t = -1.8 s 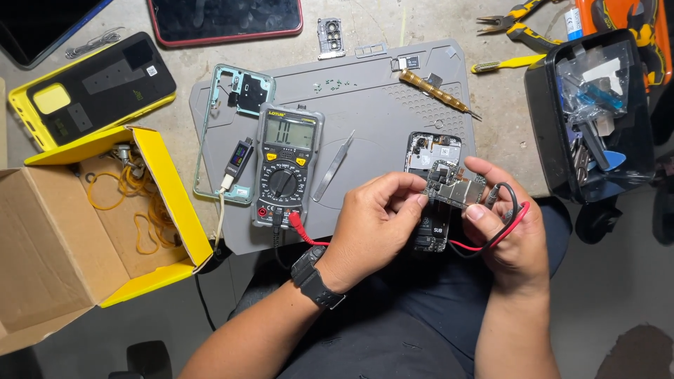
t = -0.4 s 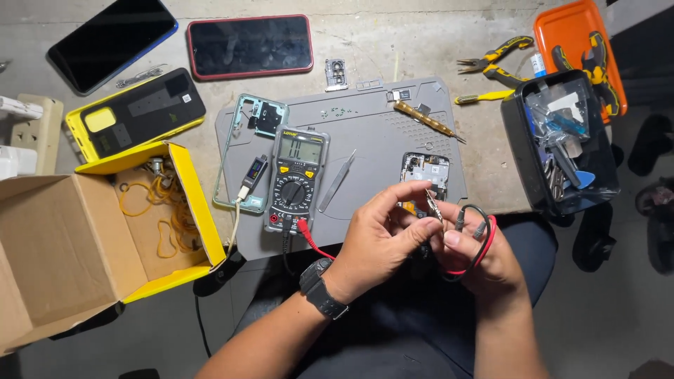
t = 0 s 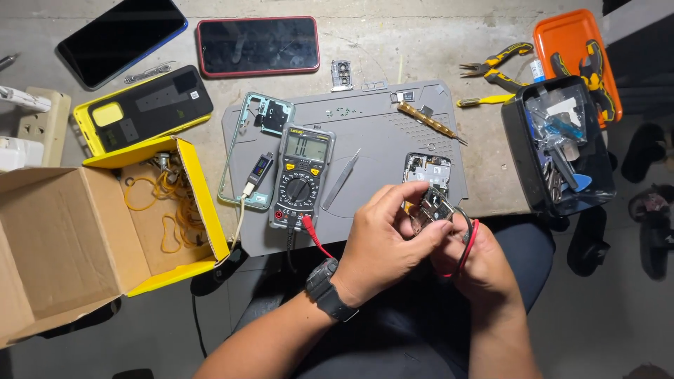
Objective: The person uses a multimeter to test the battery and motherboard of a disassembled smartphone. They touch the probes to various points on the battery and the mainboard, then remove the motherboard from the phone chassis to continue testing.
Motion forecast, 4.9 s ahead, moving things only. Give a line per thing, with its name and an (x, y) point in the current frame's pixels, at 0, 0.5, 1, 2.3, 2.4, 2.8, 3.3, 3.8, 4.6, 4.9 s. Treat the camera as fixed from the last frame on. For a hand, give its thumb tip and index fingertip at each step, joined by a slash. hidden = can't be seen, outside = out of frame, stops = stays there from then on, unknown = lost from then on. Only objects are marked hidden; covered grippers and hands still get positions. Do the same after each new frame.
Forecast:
smartphone motherboard: (432, 207) (425, 210) (432, 219) (440, 170) (441, 170) (446, 172) (443, 171) (443, 171) (402, 202) (427, 211)
open phone chassis with battery: (427, 181) (427, 181) (427, 181) (435, 197) (434, 198) (432, 201) (430, 204) stops
red multimeter probe: (471, 232) (465, 232) (478, 235) (493, 189) (494, 188) (498, 189) (496, 190) (494, 191) (445, 212) (478, 223)
black multimeter probe: (459, 217) (453, 218) (468, 230) (475, 176) (476, 176) (480, 177) (479, 177) (476, 178) (429, 201) (458, 210)
left hand: (441, 224)/(425, 186) (434, 222)/(421, 186) (423, 237)/(422, 196) (415, 204)/(410, 180) (415, 205)/(411, 179) (419, 209)/(417, 181) (416, 206)/(410, 179) (415, 207)/(410, 179) (404, 257)/(403, 228) (403, 250)/(405, 227)
right hand: (431, 229)/(426, 234) (427, 220)/(419, 229) (435, 240)/(442, 204) (454, 184)/(464, 153) (455, 183)/(465, 153) (458, 185)/(469, 153) (458, 184)/(470, 154) (456, 184)/(469, 152) (426, 217)/(422, 185) (448, 228)/(448, 191)

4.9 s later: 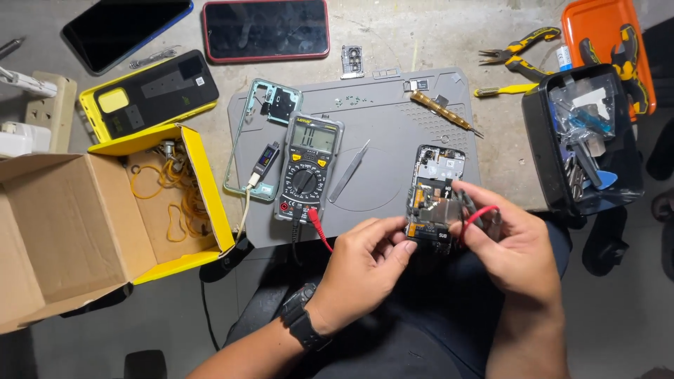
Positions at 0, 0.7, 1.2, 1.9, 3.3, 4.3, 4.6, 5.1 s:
smartphone motherboard: (437, 206) (408, 204) (412, 220) (422, 228) (413, 230) (399, 223) (403, 215) (408, 208)
red multimeter probe: (491, 221) (510, 233) (500, 270) (518, 284) (504, 262) (469, 239) (459, 237) (617, 261)
black multimeter probe: (470, 206) (485, 217) (463, 259) (507, 256) (495, 238) (466, 224) (445, 223) (425, 223)
left hand: (410, 246)/(413, 223) (427, 227)/(407, 192) (429, 237)/(411, 197) (422, 247)/(432, 202) (419, 241)/(426, 223) (424, 226)/(429, 218) (418, 225)/(426, 220) (413, 224)/(418, 223)
right hand: (458, 225)/(459, 187) (484, 228)/(470, 213) (495, 258)/(471, 229) (483, 256)/(487, 235) (479, 254)/(485, 220) (450, 239)/(453, 206) (443, 236)/(436, 204) (660, 265)/(596, 218)

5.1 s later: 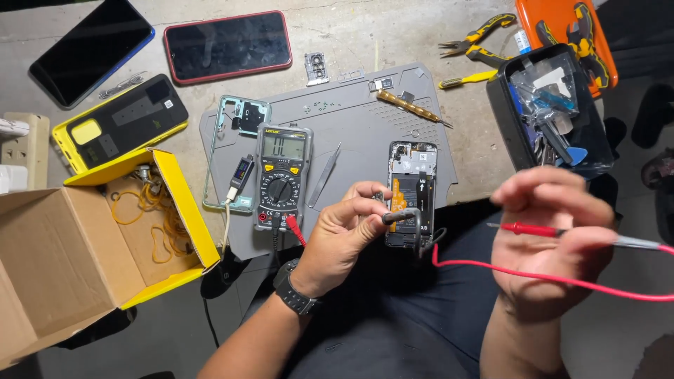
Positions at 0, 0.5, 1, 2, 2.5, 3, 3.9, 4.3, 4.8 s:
smartphone motherboard: (377, 204) (386, 209) (381, 238) (394, 253) hidden hidden hidden hidden (385, 182)
open phone chassis with battery: (411, 195) (411, 195) (411, 195) (419, 189) (454, 185) (441, 182) (432, 167) (428, 152) (430, 145)
red multimeter probe: (569, 235) (524, 243) (453, 317) (489, 228) (529, 227) (518, 211) (511, 184) (499, 161) (498, 161)
black multimeter probe: (395, 217) (394, 234) (443, 278) (461, 206) (500, 198) (487, 189) (478, 166) (474, 152) (482, 151)
left hand: (383, 219)/(388, 218) (386, 229)/(394, 230) (400, 256)/(408, 230) (420, 255)/(417, 230) (399, 134)/(411, 115) (377, 108)/(388, 91) (369, 93)/(375, 78) (371, 101)/(381, 81) (407, 185)/(395, 135)
right hand: (605, 234)/(549, 195) (489, 232)/(471, 212) (418, 269)/(423, 252) (460, 222)/(461, 218) (496, 215)/(498, 210) (487, 205)/(490, 198) (478, 181)/(478, 176) (475, 163)/(474, 159) (489, 154)/(488, 148)

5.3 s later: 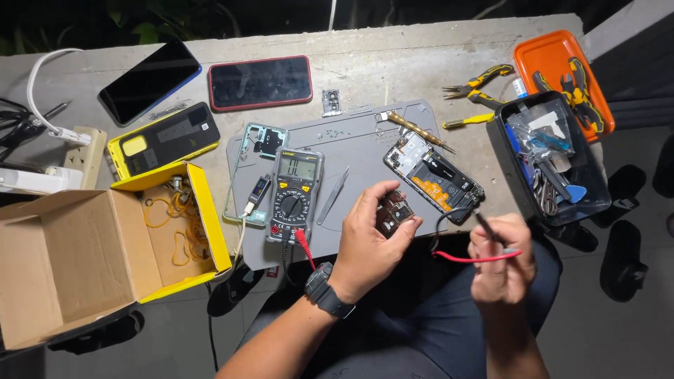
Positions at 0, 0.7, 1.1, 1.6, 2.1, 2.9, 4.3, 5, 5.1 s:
smartphone motherboard: (393, 213) (406, 228) (397, 221) (412, 217) (410, 217) (409, 215) (400, 219) (401, 227) (401, 228)
red multimeter probe: (503, 254) (452, 279) (450, 278) (469, 265) (466, 259) (460, 261) (441, 261) (470, 253) (471, 248)
black multimeter probe: (489, 231) (451, 263) (453, 264) (481, 241) (470, 238) (469, 241) (435, 241) (396, 223) (384, 213)
left hand: (417, 220)/(400, 186) (424, 239)/(420, 208) (408, 228)/(406, 194) (419, 227)/(427, 202) (417, 229)/(417, 206) (423, 229)/(413, 198) (418, 233)/(421, 224) (416, 224)/(413, 216) (411, 218)/(408, 215)
right hand: (491, 239)/(481, 232) (435, 251)/(442, 242) (434, 248)/(439, 235) (454, 235)/(450, 220) (445, 237)/(448, 224) (443, 233)/(445, 223) (428, 238)/(427, 224) (496, 240)/(450, 214) (503, 236)/(453, 211)

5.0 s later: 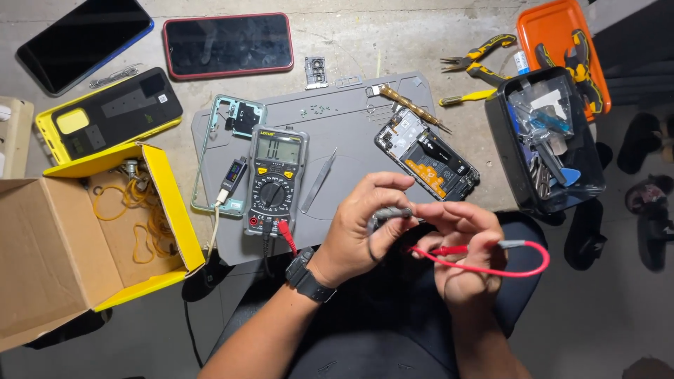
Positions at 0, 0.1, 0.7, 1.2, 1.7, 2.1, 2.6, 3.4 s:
smartphone motherboard: (397, 218) (398, 219) (395, 202) (394, 202) (352, 216) (372, 187) (375, 185) (378, 180)
red multimeter probe: (472, 247) (471, 241) (489, 252) (564, 278) (410, 207) (406, 190) (408, 180) (412, 182)
black multimeter probe: (392, 214) (379, 203) (355, 194) (352, 189) (331, 203) (332, 207) (298, 223) (327, 232)
left hand: (414, 215)/(411, 207) (409, 208)/(405, 205) (396, 209)/(394, 205) (394, 208)/(391, 203) (374, 217)/(370, 213) (333, 204)/(328, 204) (318, 202)/(354, 193) (322, 247)/(388, 194)
right hand: (501, 234)/(451, 204) (508, 229)/(452, 199) (468, 248)/(473, 230) (535, 270)/(537, 265) (379, 215)/(374, 212) (379, 193)/(392, 172) (378, 182)/(396, 161) (390, 186)/(400, 169)

